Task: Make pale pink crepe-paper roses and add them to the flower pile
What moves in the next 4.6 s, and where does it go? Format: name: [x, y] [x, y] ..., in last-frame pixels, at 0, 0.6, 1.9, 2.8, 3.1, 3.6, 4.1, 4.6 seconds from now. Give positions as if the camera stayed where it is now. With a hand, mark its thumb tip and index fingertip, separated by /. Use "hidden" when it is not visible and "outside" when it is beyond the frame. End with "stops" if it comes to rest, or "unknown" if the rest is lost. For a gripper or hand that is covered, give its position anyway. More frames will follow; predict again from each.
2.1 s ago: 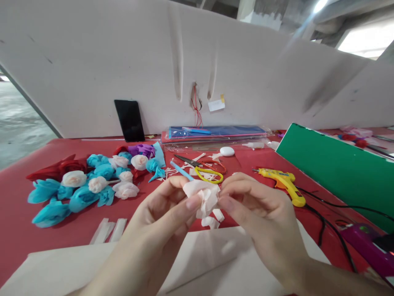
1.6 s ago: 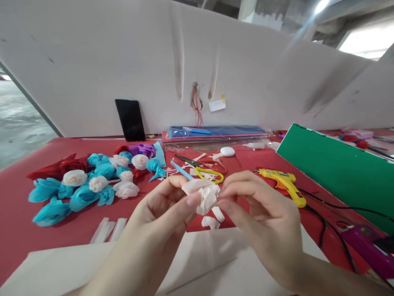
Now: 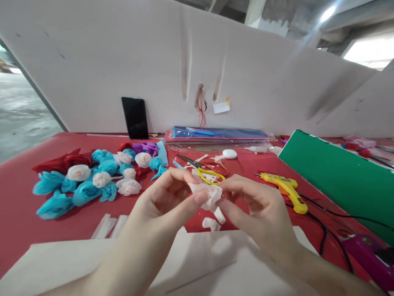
pale pink crepe-paper rose: [209, 196] [210, 209] [216, 207] [219, 195] [222, 197] [230, 204] [235, 210] [235, 215]
left hand: [211, 188]/[201, 190] [218, 198]/[222, 201] [197, 180]/[210, 214] [217, 210]/[221, 212] [211, 216]/[218, 217] [212, 208]/[218, 208] [213, 208]/[222, 214] [216, 211]/[231, 221]
right hand: [214, 201]/[214, 202] [218, 215]/[216, 214] [224, 216]/[216, 207] [221, 203]/[221, 200] [213, 213]/[222, 204] [215, 218]/[224, 202] [211, 225]/[219, 209] [215, 221]/[226, 212]

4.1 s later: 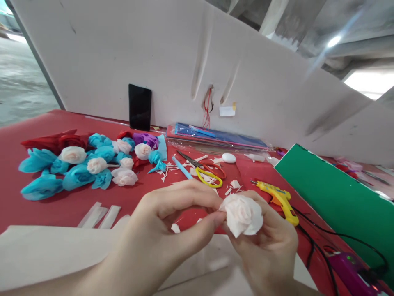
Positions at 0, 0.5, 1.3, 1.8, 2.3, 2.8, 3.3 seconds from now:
pale pink crepe-paper rose: [242, 215] [242, 220] [231, 222] [224, 235] [212, 207] [215, 222] [226, 191]
left hand: [219, 210]/[229, 218] [222, 214]/[240, 225] [207, 216]/[223, 197] [217, 228]/[229, 206] [226, 208]/[220, 192] [223, 229]/[226, 211] [220, 207]/[222, 199]
right hand: [213, 228]/[228, 212] [219, 223]/[235, 216] [220, 212]/[238, 217] [217, 221]/[234, 230] [227, 194]/[214, 216] [230, 227]/[224, 236] [221, 211]/[225, 206]

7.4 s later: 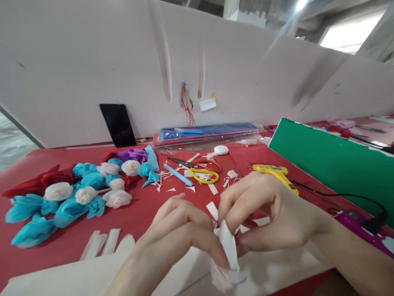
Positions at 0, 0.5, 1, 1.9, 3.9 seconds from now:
pale pink crepe-paper rose: [227, 263] [219, 258] [229, 259] [223, 270] [222, 256]
left hand: outside/[226, 278] [218, 269]/[216, 280] [207, 241]/[211, 245] [218, 255]/[219, 266] [205, 236]/[214, 231]
right hand: [228, 249]/[226, 261] [220, 247]/[217, 255] [228, 253]/[227, 254] [225, 270]/[218, 267] [224, 253]/[212, 239]

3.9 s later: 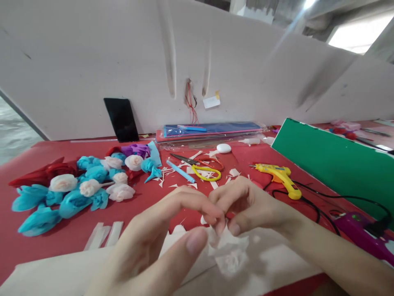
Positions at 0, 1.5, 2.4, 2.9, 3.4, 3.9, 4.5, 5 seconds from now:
pale pink crepe-paper rose: [229, 251] [219, 267] [226, 228] [227, 227] [219, 241] [211, 249] [200, 245] [192, 260]
left hand: [215, 229]/[221, 226] [214, 242]/[230, 269] unknown
right hand: [230, 249]/[217, 234] [222, 266]/[214, 255] [227, 232]/[222, 221] [224, 230]/[224, 222] [220, 243]/[215, 230] [216, 247]/[207, 235] [205, 255]/[215, 236] [210, 255]/[209, 242]

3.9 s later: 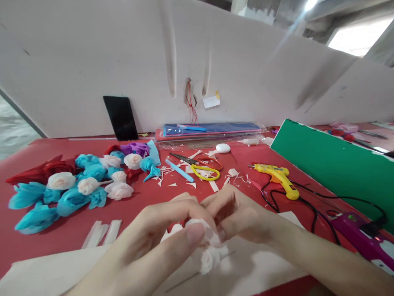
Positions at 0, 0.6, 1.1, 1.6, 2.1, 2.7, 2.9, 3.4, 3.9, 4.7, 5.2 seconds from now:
pale pink crepe-paper rose: [209, 247] [198, 243] [190, 258] [193, 255] [195, 265] [196, 275] [196, 279] [192, 282] [222, 254] [212, 187] [203, 191]
left hand: [207, 225]/[210, 250] [196, 225]/[208, 240] [194, 234]/[195, 259] [191, 226]/[198, 252] [190, 226]/[190, 257] [196, 246]/[195, 268] [197, 247]/[197, 269] [204, 253]/[221, 277] unknown
right hand: [214, 245]/[205, 233] [203, 253]/[214, 235] [208, 253]/[207, 240] [204, 256]/[210, 240] [210, 264]/[214, 245] [213, 267]/[214, 252] [213, 271]/[215, 255] [215, 274]/[213, 256] [227, 247]/[220, 233] [209, 200]/[213, 200] [198, 209]/[211, 206]

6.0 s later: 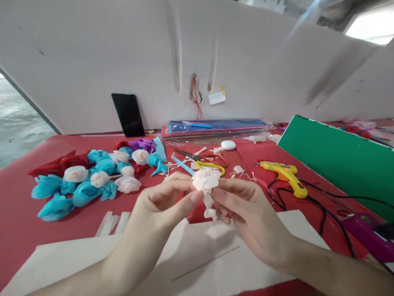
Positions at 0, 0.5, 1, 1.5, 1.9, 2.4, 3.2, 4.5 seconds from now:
pale pink crepe-paper rose: [206, 181] [207, 182] [206, 182] [209, 184] [208, 184] [209, 185] [219, 201] [242, 265]
left hand: [201, 190]/[206, 190] [201, 191]/[204, 199] [201, 192]/[203, 199] [201, 194]/[204, 203] [203, 192]/[205, 202] [205, 193]/[207, 200] [212, 209]/[219, 243] [228, 266]/[248, 264]
right hand: [210, 191]/[209, 198] [203, 206]/[205, 201] [203, 204]/[214, 205] [207, 200]/[208, 204] [207, 197]/[202, 200] [201, 202]/[207, 203] [215, 215]/[209, 230] unknown

